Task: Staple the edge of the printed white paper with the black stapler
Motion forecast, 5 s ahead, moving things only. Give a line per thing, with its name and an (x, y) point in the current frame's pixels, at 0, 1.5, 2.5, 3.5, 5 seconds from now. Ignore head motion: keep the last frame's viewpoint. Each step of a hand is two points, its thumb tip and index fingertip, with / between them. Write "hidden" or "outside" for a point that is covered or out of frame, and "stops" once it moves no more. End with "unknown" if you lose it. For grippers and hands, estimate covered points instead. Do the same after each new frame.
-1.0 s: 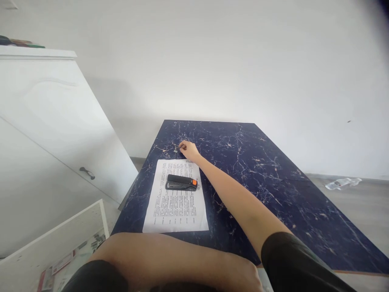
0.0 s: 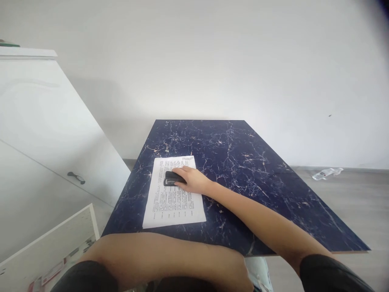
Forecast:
black stapler with orange button: (175, 178) (247, 176) (247, 179) (247, 181) (243, 185)
printed white paper: (174, 192) (208, 182) (204, 199) (202, 205) (206, 188)
left hand: outside (233, 202)/(227, 185) (251, 258)/(235, 213) (233, 238)/(237, 213) (234, 224)/(237, 202)
right hand: (177, 183)/(172, 173) (247, 177)/(249, 175) (246, 178)/(244, 178) (248, 182)/(246, 181) (236, 166)/(240, 176)

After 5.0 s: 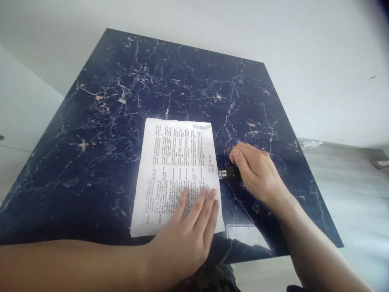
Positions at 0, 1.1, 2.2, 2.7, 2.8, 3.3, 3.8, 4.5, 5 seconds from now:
black stapler with orange button: (234, 173) (228, 174) (225, 174) (224, 174) (224, 174) (222, 173) (228, 173) (238, 170) (248, 164)
right hand: (235, 149)/(237, 166) (228, 154)/(239, 170) (227, 155)/(236, 170) (225, 157)/(232, 170) (224, 157)/(231, 170) (221, 158)/(227, 170) (227, 154)/(236, 168) (239, 148)/(253, 165) (249, 158)/(247, 162)

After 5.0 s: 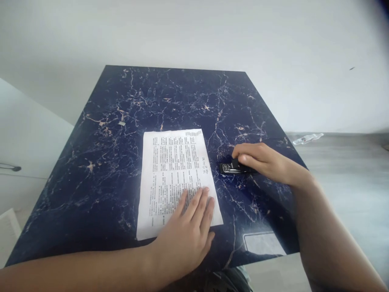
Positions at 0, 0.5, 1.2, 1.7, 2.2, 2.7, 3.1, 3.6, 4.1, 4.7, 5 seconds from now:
black stapler with orange button: (237, 166) (243, 155) (191, 161) (194, 153) (194, 153) (195, 154) (193, 154) (194, 153) (195, 165) (195, 167) (196, 158)
printed white paper: (177, 180) (184, 178) (194, 176) stops
left hand: (214, 233)/(216, 201) (209, 232)/(217, 207) (214, 238)/(227, 225) (154, 139)/(162, 139) (150, 138)/(161, 136) (151, 138)/(162, 136) (152, 138)/(163, 135) (153, 138)/(164, 136) (150, 135)/(172, 133) (157, 137)/(178, 137) (157, 138)/(175, 136)
right hand: (236, 161)/(238, 164) (245, 165)/(250, 161) (197, 165)/(197, 157) (207, 164)/(208, 148) (218, 156)/(214, 160) (217, 157)/(215, 162) (217, 157)/(215, 162) (204, 163)/(202, 152) (218, 174)/(209, 174) (214, 181)/(201, 185) (221, 165)/(213, 165)

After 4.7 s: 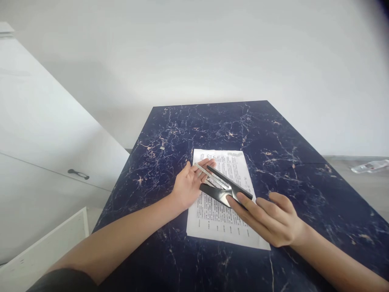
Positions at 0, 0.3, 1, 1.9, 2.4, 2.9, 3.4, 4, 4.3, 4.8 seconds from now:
black stapler with orange button: (226, 187) (226, 179) (224, 176) stops
small strip of staples: (162, 148) (162, 148) (162, 148) (162, 148) (162, 148) (162, 148) hidden hidden hidden (172, 152)
small strip of staples: hidden hidden (215, 205) (219, 204) (227, 201) (237, 197) (279, 151) (273, 154) (269, 153) (269, 153)
left hand: (191, 159)/(209, 160) (191, 160)/(206, 159) (210, 215)/(218, 207) (229, 205)/(242, 193) (232, 208)/(245, 198) (227, 198)/(238, 190) (163, 146)/(159, 140) (161, 149)/(164, 145) (165, 148)/(166, 149) (172, 152)/(173, 151)
right hand: (244, 203)/(232, 204) (250, 188)/(242, 187) (233, 183)/(236, 177) (232, 209)/(223, 205) (232, 210)/(223, 212) (247, 201)/(241, 204) (279, 155)/(281, 150) (278, 154)/(275, 152) (271, 158)/(268, 153) (271, 159)/(268, 151)

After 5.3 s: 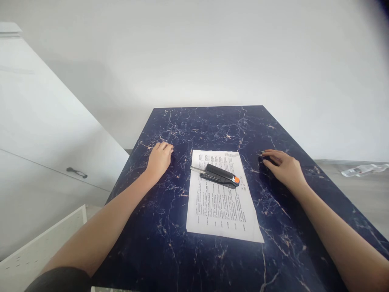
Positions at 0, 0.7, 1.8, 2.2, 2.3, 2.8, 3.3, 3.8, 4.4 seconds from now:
small strip of staples: (172, 149) (171, 150) (180, 153) (196, 165) (196, 165) (197, 167) (197, 167) (197, 167) hidden
left hand: (170, 150)/(174, 149) (169, 152)/(174, 150) (181, 152)/(184, 152) (199, 169)/(200, 165) (200, 171)/(201, 166) (200, 173)/(202, 168) (201, 174)/(203, 168) (201, 174)/(203, 168) (195, 161)/(196, 162)
right hand: (264, 161)/(262, 155) (266, 160)/(265, 153) (265, 161)/(263, 156) (267, 158)/(265, 154) (266, 155)/(264, 153) (241, 169)/(236, 168) (241, 170)/(236, 169) stops

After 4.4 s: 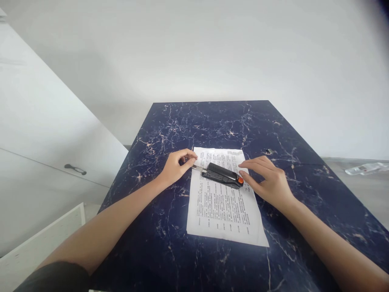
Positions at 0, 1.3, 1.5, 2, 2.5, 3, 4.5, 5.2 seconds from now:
black stapler with orange button: (223, 176) (223, 174) (224, 174) (225, 175) (224, 176) (227, 177) (228, 194) (286, 207)
printed white paper: (223, 195) (223, 195) (223, 195) (223, 195) (223, 195) (224, 195) (226, 197) (281, 208)
left hand: (196, 160)/(198, 160) (201, 166)/(206, 165) (202, 166)/(206, 163) (201, 166)/(206, 163) (197, 162)/(201, 160) (202, 171)/(202, 155) (194, 158)/(195, 152) (196, 160)/(196, 160)
right hand: (244, 172)/(239, 169) (235, 185)/(232, 169) (235, 185)/(232, 169) (235, 185)/(232, 170) (231, 186)/(227, 170) (234, 182)/(232, 173) (238, 202)/(237, 195) (308, 220)/(297, 210)

